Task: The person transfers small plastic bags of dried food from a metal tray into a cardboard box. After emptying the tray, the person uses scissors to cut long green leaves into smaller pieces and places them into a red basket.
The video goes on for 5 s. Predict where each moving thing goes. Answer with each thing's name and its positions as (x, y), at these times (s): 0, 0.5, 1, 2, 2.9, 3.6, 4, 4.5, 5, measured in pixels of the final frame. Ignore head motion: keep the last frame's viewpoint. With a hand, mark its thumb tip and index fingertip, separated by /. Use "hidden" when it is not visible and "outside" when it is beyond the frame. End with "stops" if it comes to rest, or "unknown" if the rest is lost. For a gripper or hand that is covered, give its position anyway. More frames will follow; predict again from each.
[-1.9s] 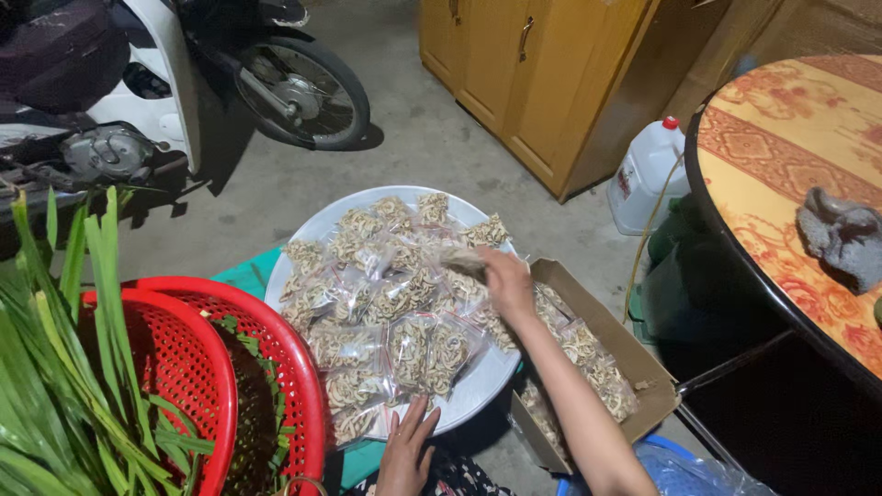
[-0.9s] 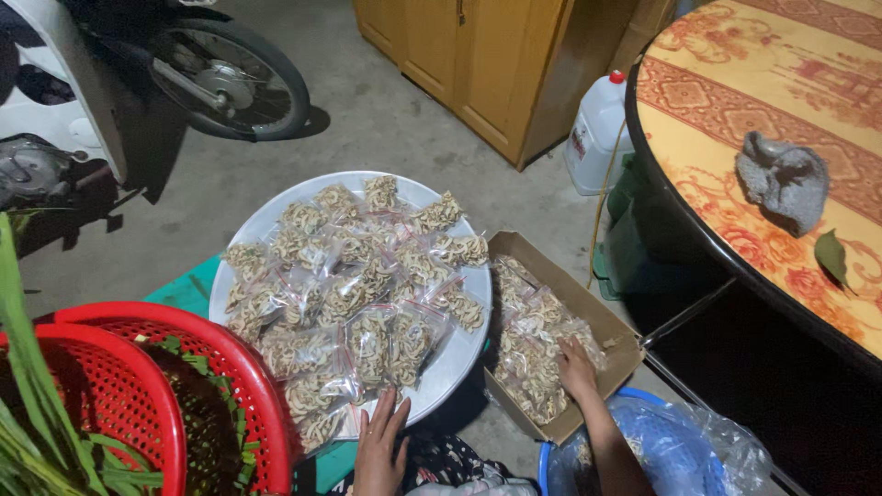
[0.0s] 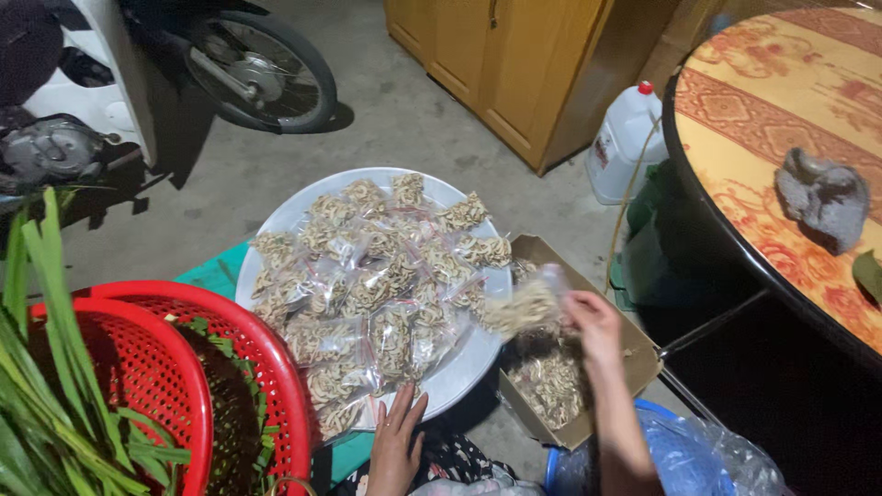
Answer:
small bag of dried food: (521, 309) (563, 343) (568, 343) hidden hidden hidden hidden hidden hidden
small bag of dried food: (471, 296) (471, 296) (482, 305) (560, 311) (554, 320) hidden hidden hidden hidden
small bag of dried food: hidden hidden hidden (493, 307) (470, 297) (585, 318) (562, 301) stops
small bag of dried food: hidden hidden hidden hidden (456, 331) (456, 331) (456, 331) (456, 329) (540, 329)
left hand: (421, 437)/(423, 393) (422, 438)/(424, 394) (425, 439)/(427, 393) (442, 439)/(444, 395) (439, 433)/(436, 395) (456, 438)/(445, 391) (459, 431)/(451, 380) (455, 432)/(441, 381) (455, 438)/(440, 384)
right hand: (565, 296)/(565, 290) (546, 342)/(550, 325) (476, 267)/(481, 259) (560, 326)/(560, 319) (466, 288)/(473, 289) (592, 315)/(592, 309) (575, 286)/(575, 280) (465, 351)/(477, 322) (546, 330)/(548, 321)

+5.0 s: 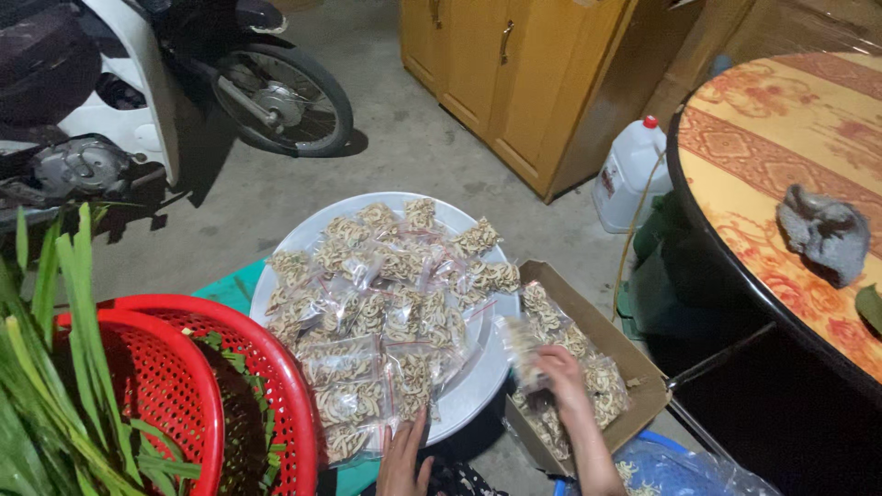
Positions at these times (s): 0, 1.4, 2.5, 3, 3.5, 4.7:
small bag of dried food: (524, 353) (553, 395) hidden hidden hidden hidden
small bag of dried food: (411, 382) (617, 368) (585, 362) hidden hidden hidden
small bag of dried food: (349, 402) (349, 402) (362, 396) (569, 359) (606, 391) (603, 386)
small bag of dried food: (347, 441) (347, 441) (347, 441) (379, 434) (428, 449) (558, 405)
left hand: (433, 460)/(420, 405) (425, 446)/(419, 410) (391, 461)/(378, 414) (382, 467)/(388, 423) (396, 433)/(403, 413) (470, 427)/(474, 407)
right hand: (530, 354)/(532, 345) (598, 365)/(603, 366) (388, 402)/(396, 389) (604, 367)/(600, 366) (609, 417)/(608, 415) (548, 399)/(563, 385)

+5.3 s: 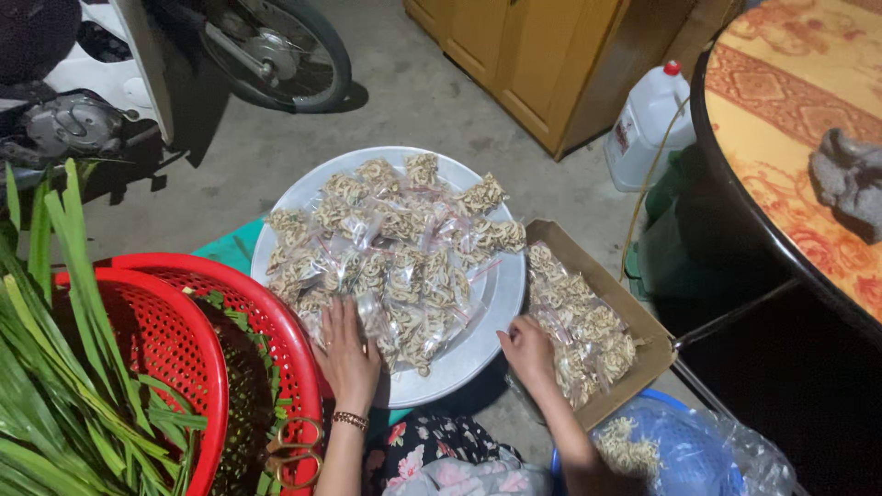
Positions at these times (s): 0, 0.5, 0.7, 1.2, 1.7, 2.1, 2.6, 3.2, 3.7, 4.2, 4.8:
small bag of dried food: (351, 328) (404, 348) (417, 360) (418, 373) (468, 426) (595, 375) (570, 371) (566, 374) hidden hidden hidden
small bag of dried food: hidden hidden hidden hidden (427, 339) (427, 339) (427, 339) (422, 338) (561, 337) (566, 357) (561, 369)
left hand: (368, 342)/(348, 301) (403, 370)/(389, 326) (420, 377)/(409, 335) (423, 378)/(416, 348) (462, 384)/(479, 377) (445, 384)/(449, 366) (423, 393)/(423, 378) (405, 402)/(397, 370) (406, 406)/(398, 373) (411, 406)/(404, 374) (407, 409)/(407, 377)
right hand: (501, 333)/(511, 332) (422, 361)/(422, 328) (436, 371)/(421, 352) (433, 384)/(419, 361) (483, 396)/(480, 388) (617, 356)/(612, 353) (565, 397)/(576, 361) (441, 324)/(442, 331) (583, 343)/(577, 339) (552, 368)/(568, 339) (426, 322)/(425, 324)

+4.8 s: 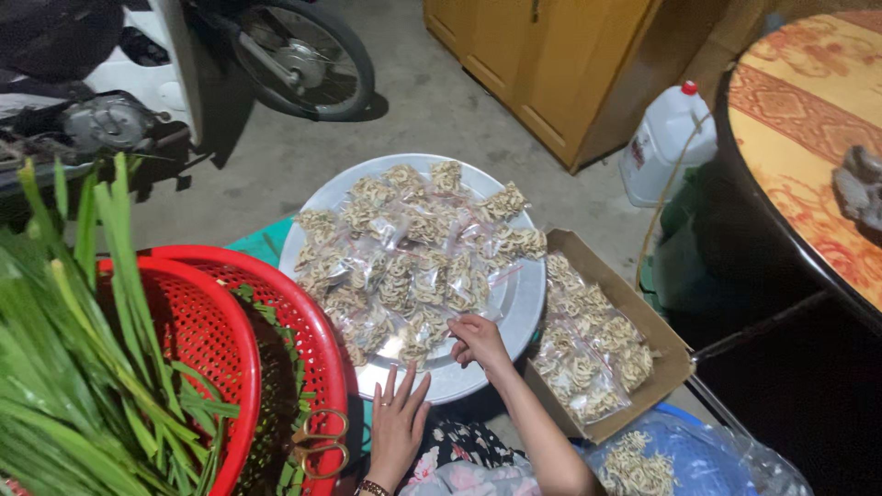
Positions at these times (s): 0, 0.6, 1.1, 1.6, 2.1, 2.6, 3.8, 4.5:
small bag of dried food: (423, 332) (601, 315) (571, 347) (577, 363) hidden hidden hidden hidden
small bag of dried food: (430, 277) (430, 277) (430, 277) (432, 277) (463, 323) (582, 313) (587, 307) hidden
small bag of dried food: (466, 282) (466, 282) (466, 282) (466, 282) (466, 282) (466, 282) (470, 292) (563, 270)
right hand: (448, 321)/(447, 324) (623, 336)/(615, 332) (576, 321)/(576, 316) (444, 279)/(458, 281) (476, 341)/(477, 326) (571, 328)/(578, 321) (485, 289)/(485, 287) (579, 269)/(580, 264)

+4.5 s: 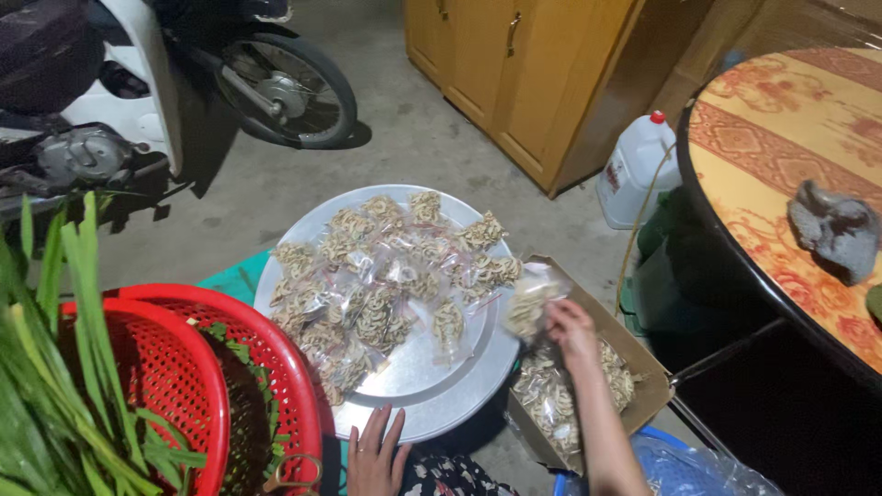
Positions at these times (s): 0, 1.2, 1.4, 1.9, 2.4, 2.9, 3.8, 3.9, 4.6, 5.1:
round metal tray: (390, 314) (390, 314) (390, 314) (384, 296) stops
small bag of dried food: (493, 273) (493, 273) (491, 270) (560, 274) (581, 324) (570, 324) (572, 325) hidden hidden hidden
small bag of dried food: hidden hidden hidden (465, 280) (465, 280) (465, 280) (465, 284) (467, 298) (591, 342) (592, 345)
left hand: (409, 444)/(401, 408) (418, 428)/(407, 391) (416, 429)/(407, 392) (372, 411)/(364, 378) (422, 420)/(414, 386) (427, 421)/(427, 385) (424, 423)/(421, 389) (422, 423)/(420, 389) (418, 420)/(414, 386) (420, 415)/(416, 381)
right hand: (546, 302)/(547, 297) (533, 257)/(529, 261) (506, 263)/(513, 263) (578, 277)/(577, 272) (611, 304)/(611, 305) (549, 329)/(548, 322) (473, 312)/(467, 293) (481, 322)/(475, 307) (603, 313)/(617, 295) (538, 337)/(538, 326)

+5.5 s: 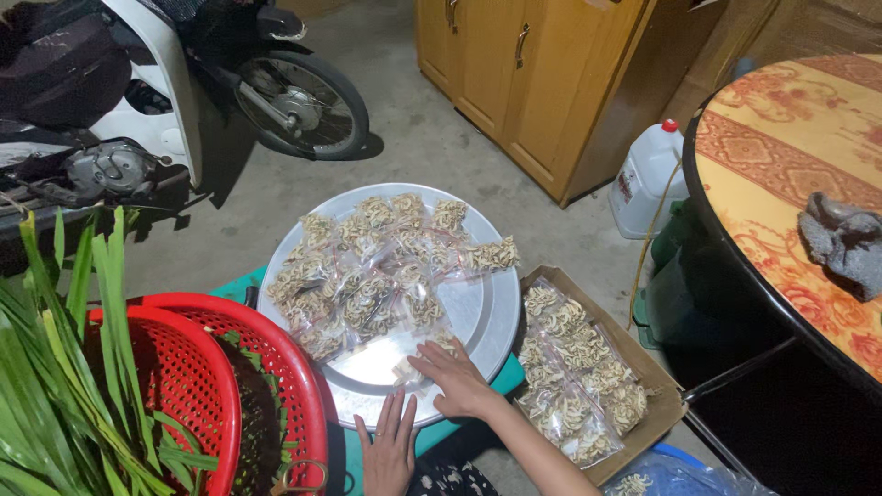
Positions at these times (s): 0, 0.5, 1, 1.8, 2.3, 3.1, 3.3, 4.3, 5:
small bag of dried food: (433, 357) (440, 373) (424, 375) (431, 395) (438, 392) (573, 319) (553, 307) stops
small bag of dried food: (491, 255) (491, 255) (491, 255) (491, 255) (491, 255) (491, 255) (491, 255) (492, 258) (597, 376)
left hand: (417, 429)/(413, 395) (417, 427)/(403, 394) (408, 410)/(391, 398) (422, 391)/(432, 371) (426, 390)/(437, 378) (435, 420)/(431, 393) (431, 425)/(427, 395) (429, 418)/(424, 387) (427, 426)/(423, 394)
right hand: (442, 396)/(411, 357) (443, 389)/(423, 366) (448, 373)/(438, 347) (449, 381)/(438, 361) (442, 392)/(441, 366) (596, 310)/(595, 303) (559, 306)/(559, 297) (483, 278)/(476, 243) (595, 371)/(604, 355)

